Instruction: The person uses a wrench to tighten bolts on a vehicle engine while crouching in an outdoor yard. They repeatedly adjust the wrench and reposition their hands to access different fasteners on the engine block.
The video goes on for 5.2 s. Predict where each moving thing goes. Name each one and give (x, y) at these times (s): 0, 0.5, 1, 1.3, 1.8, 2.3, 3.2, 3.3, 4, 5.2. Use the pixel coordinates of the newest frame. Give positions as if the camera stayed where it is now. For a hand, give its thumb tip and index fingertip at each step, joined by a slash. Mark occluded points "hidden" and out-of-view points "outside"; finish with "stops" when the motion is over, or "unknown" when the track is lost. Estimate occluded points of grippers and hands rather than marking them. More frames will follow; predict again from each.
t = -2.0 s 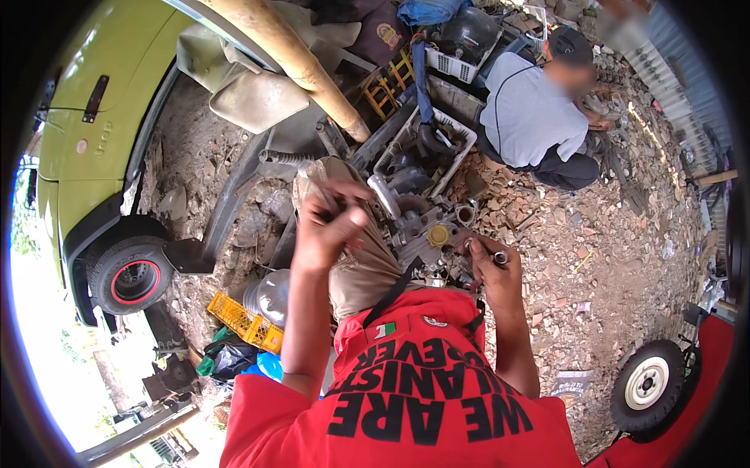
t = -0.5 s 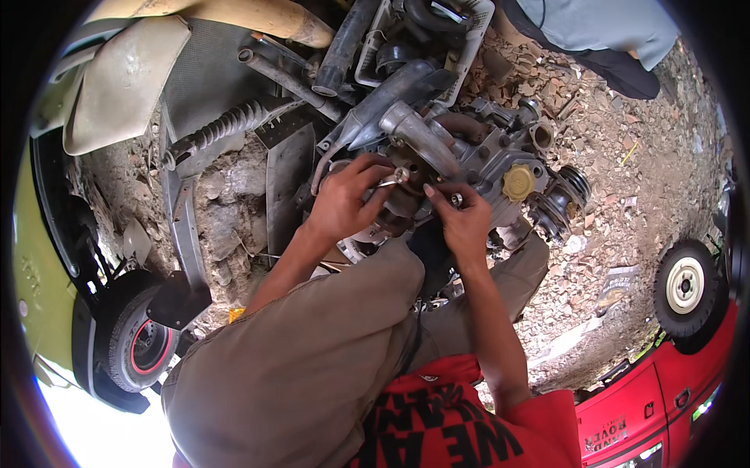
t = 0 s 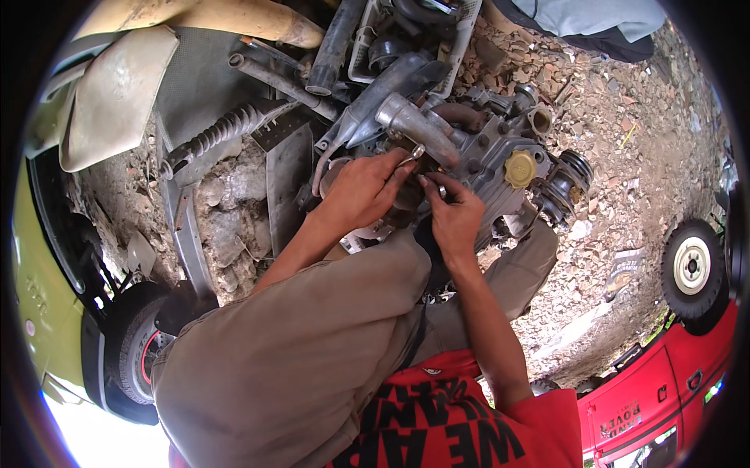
silver combination wrench: (398, 165) (406, 157) (405, 155) (341, 135) (371, 157) (352, 147) (325, 148) (322, 150) (313, 158) (319, 157)
silver combination wrench: (443, 193) (440, 189) (440, 188) (467, 195) (470, 187) (497, 172) (406, 161) (396, 162) hidden hidden
left hand: (406, 168)/(405, 163) (412, 160)/(410, 155) (413, 159)/(408, 157) (368, 134)/(375, 151) (405, 156)/(408, 172) (387, 148)/(394, 150) (339, 126)/(353, 130) (337, 128)/(352, 131) (310, 131)/(315, 120) (318, 129)/(328, 125)
right hand: (426, 181)/(430, 176) (425, 181)/(431, 174) (425, 180)/(429, 172) (432, 179)/(437, 168) (429, 175)/(428, 158) (476, 151)/(462, 149) (436, 85)/(415, 146) (420, 84)/(406, 144) (313, 103)/(336, 133) (346, 83)/(357, 115)

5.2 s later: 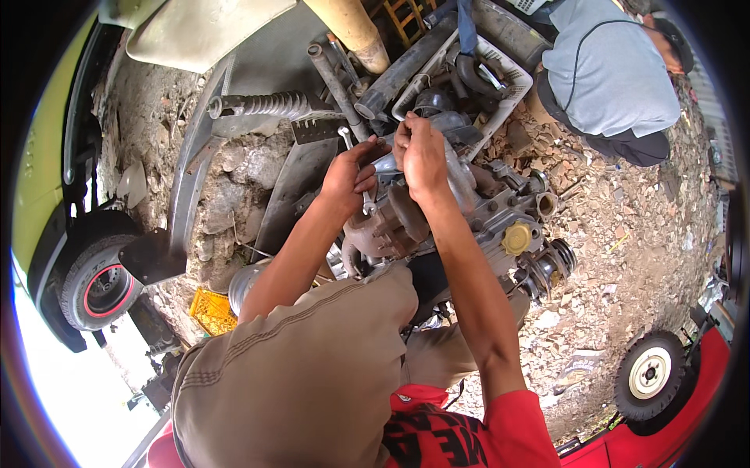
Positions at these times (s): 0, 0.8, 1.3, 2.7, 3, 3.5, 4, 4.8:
silver combination wrench: hidden hidden (426, 201) hidden hidden (424, 206) (424, 173) (421, 207)
right hand: (412, 113)/(409, 142) (420, 124)/(417, 156) (443, 234)/(440, 246) (390, 103)/(403, 152) (396, 109)/(397, 153) (471, 222)/(458, 250) (435, 104)/(428, 143) (457, 224)/(449, 246)

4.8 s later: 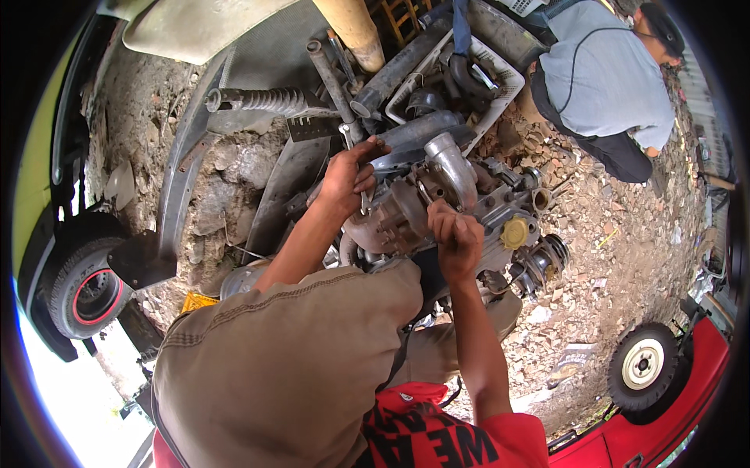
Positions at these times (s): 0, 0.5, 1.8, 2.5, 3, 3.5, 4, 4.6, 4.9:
silver combination wrench: (355, 167) (360, 165) (414, 193) (419, 208) stops
silver combination wrench: (428, 199) (479, 234) (466, 243) (448, 239) (452, 231) (452, 231) hidden hidden hidden
left hand: (369, 141)/(376, 144) (377, 142)/(384, 145) (436, 204)/(430, 201) (414, 214)/(427, 203) stops
right hand: (465, 215)/(455, 238) (459, 222)/(464, 211) (451, 222)/(455, 208) (440, 221)/(443, 212) (438, 220)/(442, 209) (439, 215)/(443, 211) (439, 213)/(441, 215) stops

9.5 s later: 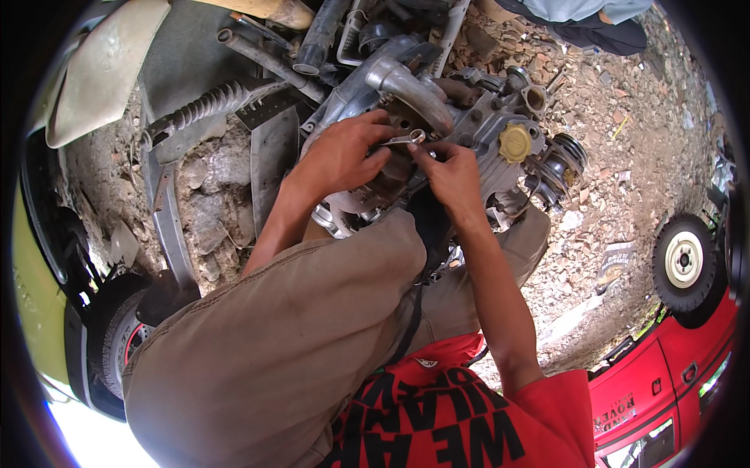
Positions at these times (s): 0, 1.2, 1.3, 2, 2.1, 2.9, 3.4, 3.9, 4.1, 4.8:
silver combination wrench: (389, 143) (387, 142) (388, 141) (389, 141) (388, 141) (388, 141) (333, 108) (393, 130) (399, 134) (361, 125)
left hand: (383, 153)/(395, 135) (382, 153)/(392, 137) (382, 153)/(392, 136) (384, 152)/(395, 136) (383, 153)/(395, 136) (383, 152)/(394, 135) (346, 122)/(355, 110) (388, 141)/(398, 123) (394, 145)/(404, 125) (366, 135)/(385, 134)

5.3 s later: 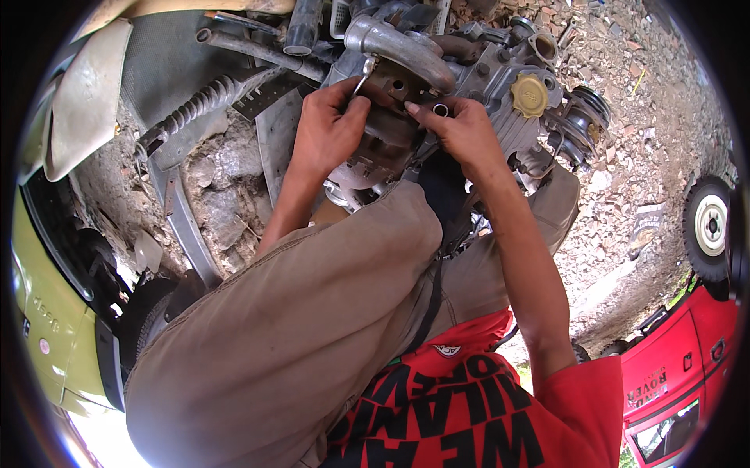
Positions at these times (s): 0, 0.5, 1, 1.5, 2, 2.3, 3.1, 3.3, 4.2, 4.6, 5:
silver combination wrench: (356, 90) (361, 87) (390, 93) (402, 98) (407, 110) (397, 110) (368, 101) (367, 99) (349, 102) outside (430, 6)
silver combination wrench: (441, 112) (438, 116) (441, 114) (446, 114) (448, 120) (446, 121) (442, 126) (438, 124) (422, 121) (436, 119) (438, 119)
left hand: (361, 101)/(382, 96) (364, 100)/(382, 93) (385, 102)/(390, 85) (394, 108)/(404, 87) (389, 116)/(400, 104) (382, 115)/(402, 99) (368, 107)/(369, 94) (369, 107)/(368, 95) (354, 104)/(361, 97) (420, 11)/outside (436, 17)/(420, 6)
right hand: (409, 106)/(417, 112) (411, 108)/(418, 116) (411, 110)/(418, 116) (417, 115)/(419, 116) (424, 122)/(427, 113) (422, 127)/(422, 109) (412, 114)/(418, 120) (411, 112)/(417, 119) (403, 116)/(411, 119) (411, 114)/(415, 117) (409, 111)/(419, 121)

